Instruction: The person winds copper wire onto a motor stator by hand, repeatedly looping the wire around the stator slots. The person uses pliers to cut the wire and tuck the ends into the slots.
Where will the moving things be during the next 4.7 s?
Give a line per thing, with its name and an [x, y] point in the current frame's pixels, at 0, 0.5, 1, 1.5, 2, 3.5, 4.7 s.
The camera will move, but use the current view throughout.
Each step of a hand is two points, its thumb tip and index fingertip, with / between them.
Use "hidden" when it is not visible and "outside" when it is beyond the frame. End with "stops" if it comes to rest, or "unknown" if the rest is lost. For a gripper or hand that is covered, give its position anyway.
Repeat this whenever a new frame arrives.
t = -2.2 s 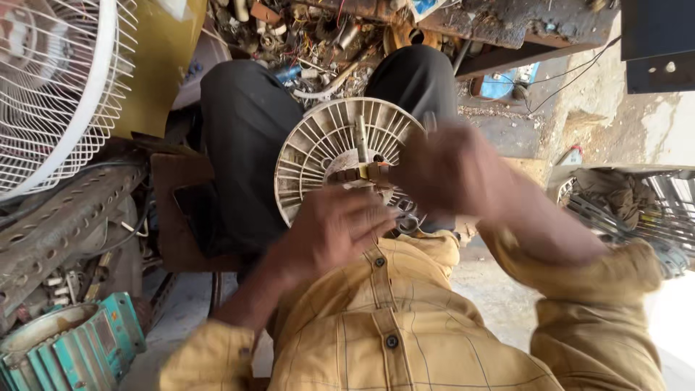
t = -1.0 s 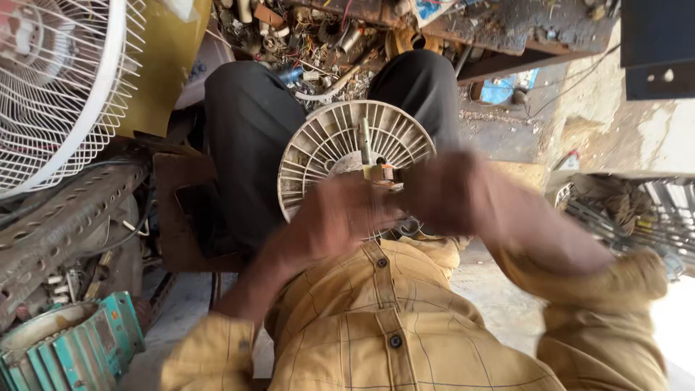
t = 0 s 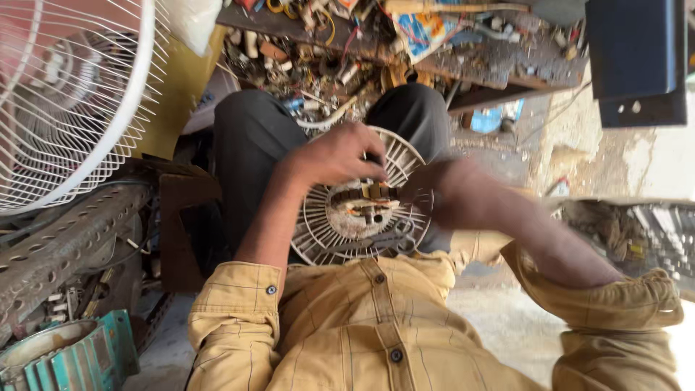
small metal motor stator: [367, 195] [384, 181] [388, 161] [371, 166] [380, 148] [375, 125] [345, 109]
thin copper wire: [391, 193] [406, 146] [383, 141] [382, 169] [380, 167] [374, 110] [383, 61]
left hand: [395, 181]/[386, 169] [389, 150]/[376, 149] [372, 182]/[366, 178] [384, 207]/[382, 193] [391, 127]/[390, 117] [356, 134]/[346, 132] [365, 128]/[378, 117]
right hand: [417, 207]/[406, 198] [414, 136]/[419, 137] [389, 123]/[388, 122] [409, 175]/[419, 177] [410, 206]/[400, 196] [380, 89]/[382, 85] [404, 55]/[403, 49]

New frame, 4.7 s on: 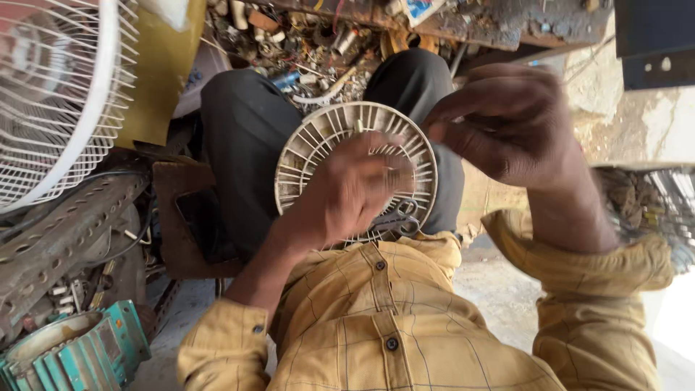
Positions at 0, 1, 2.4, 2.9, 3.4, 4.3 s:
small metal motor stator: [380, 179] [382, 177] [356, 184] [368, 191] [370, 181] [365, 169]
thin copper wire: [418, 139] [392, 136] [392, 167] [395, 137] [368, 156] [370, 184]
left hand: [399, 197]/[412, 188] [372, 167]/[360, 166] [382, 168]/[372, 154] [386, 161]/[373, 154] [357, 196]/[348, 193] [388, 125]/[387, 124]
right hand: [441, 140]/[440, 133] [406, 120]/[408, 112] [423, 198]/[400, 179] [405, 130]/[400, 121] [374, 124]/[381, 115] [407, 205]/[408, 205]

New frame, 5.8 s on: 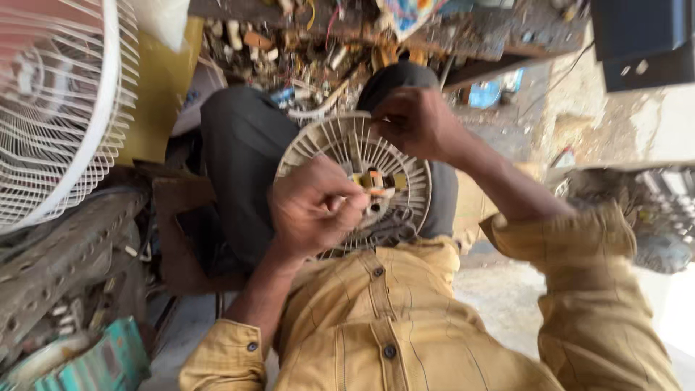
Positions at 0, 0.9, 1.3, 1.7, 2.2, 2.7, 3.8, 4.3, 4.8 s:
small metal motor stator: [374, 182] [361, 184] [364, 182] [355, 174] [364, 169] [355, 174] [355, 174] [360, 165] [357, 161]
thin copper wire: [370, 157] [370, 198] [386, 129] [360, 166] [366, 192] [374, 180] [395, 129] [365, 125] [353, 142]
left hand: [361, 208]/[356, 195] [384, 151]/[382, 147] [366, 145]/[353, 144] [359, 207]/[361, 198] [357, 165]/[366, 145] [381, 133]/[380, 126] [377, 141]/[369, 132] [352, 151]/[340, 151] [350, 198]/[346, 190]
right hand: [381, 130]/[384, 123] [407, 217]/[403, 215] [388, 123]/[387, 117] [372, 159]/[374, 152] [388, 230]/[393, 224] [405, 203]/[407, 203] [415, 129]/[409, 122] [384, 104]/[383, 99] [361, 123]/[363, 119]

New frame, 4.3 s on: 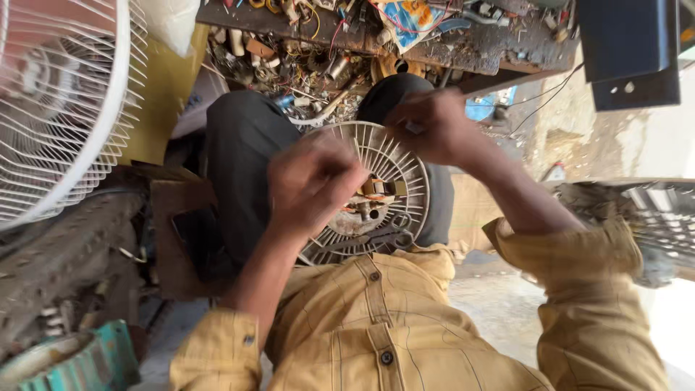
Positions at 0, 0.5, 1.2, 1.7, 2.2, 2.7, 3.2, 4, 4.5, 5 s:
small metal motor stator: [374, 190] [370, 186] [383, 177] [365, 183] [360, 187] [360, 187] [370, 173] [364, 172] [357, 164] [356, 166]
thin copper wire: [379, 152] [367, 167] [382, 151] [370, 153] [374, 208] [392, 130] [373, 202] [359, 152] [367, 177] [369, 184]
left hand: [367, 177]/[355, 177] [363, 221]/[359, 213] [383, 170]/[376, 168] [363, 201]/[355, 194] [365, 164]/[362, 159] [374, 153]/[358, 148] [374, 196]/[377, 172] [350, 203]/[346, 197] [369, 199]/[381, 178] [376, 134]/[373, 128]
right hand: [396, 132]/[395, 127] [374, 149]/[375, 145] [381, 128]/[383, 124] [375, 118]/[379, 115] [405, 264]/[405, 258] [411, 107]/[424, 108] [391, 235]/[374, 219] [363, 134]/[363, 128] [381, 193]/[382, 189] [403, 211]/[402, 206]

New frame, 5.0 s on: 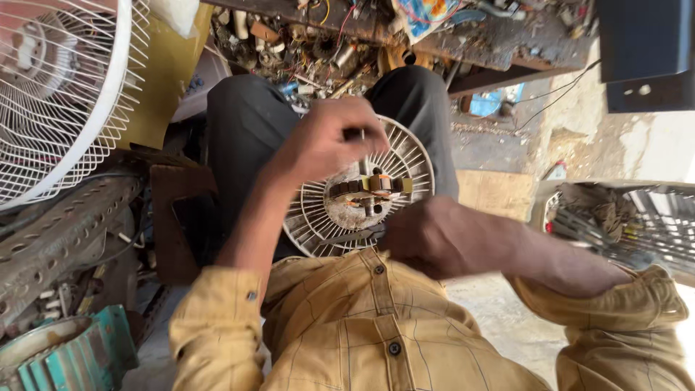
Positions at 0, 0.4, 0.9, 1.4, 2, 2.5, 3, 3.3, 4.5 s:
small metal motor stator: [370, 188] [385, 189] [385, 185] [366, 183] [365, 177] [378, 170] [369, 173] [378, 168] [373, 163]
thin copper wire: [381, 204] [418, 143] [379, 161] [377, 186] [379, 181] [382, 193] [396, 168] [373, 151] [369, 147]
left hand: [392, 157]/[389, 151] [405, 158]/[388, 155] [373, 206]/[365, 199] [379, 217]/[374, 210] [382, 208]/[380, 197] [384, 127]/[376, 125] [401, 138]/[392, 127] [365, 189]/[353, 189] [368, 194]/[360, 189]
right hand: [413, 230]/[413, 225] [418, 130]/[423, 122] [388, 142]/[399, 141] [385, 183]/[385, 185] [399, 197]/[399, 199] [414, 238]/[403, 227] [420, 191]/[413, 182] [383, 133]/[387, 135] [377, 128]/[391, 129]

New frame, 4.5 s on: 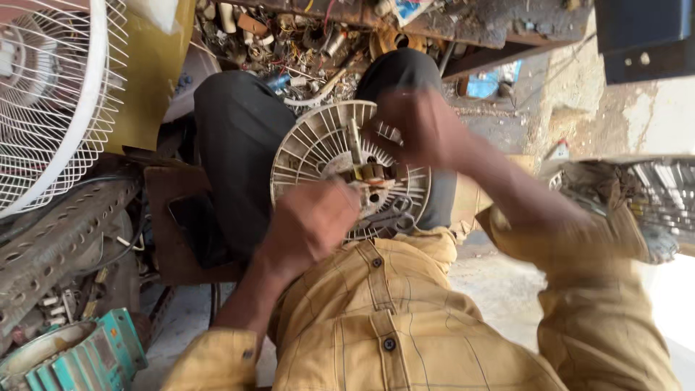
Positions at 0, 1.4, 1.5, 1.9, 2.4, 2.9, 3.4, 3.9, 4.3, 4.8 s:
small metal motor stator: [368, 174] [365, 170] [359, 167] [371, 168] [350, 173] [351, 169] [351, 169] [355, 165] [339, 163] [352, 162]
thin copper wire: [363, 159] [390, 114] [396, 131] [363, 148] [361, 175] [366, 189] [383, 138] [377, 109] [350, 164] [385, 165]
left hand: [364, 205]/[356, 201] [374, 131]/[358, 132] [390, 132]/[379, 119] [353, 183]/[346, 183] [374, 215]/[375, 203] [374, 159]/[377, 144] [376, 146]/[362, 134] [350, 124]/[337, 125] [358, 200]/[367, 189] [342, 176]/[341, 159]
right hand: [370, 140]/[384, 139] [397, 100]/[402, 95] [419, 137]/[411, 132] [377, 129]/[387, 125] [383, 184]/[379, 185] [390, 225]/[398, 224] [399, 144]/[384, 137] [389, 114]/[379, 108] [359, 155]/[348, 150] [383, 163]/[389, 137]

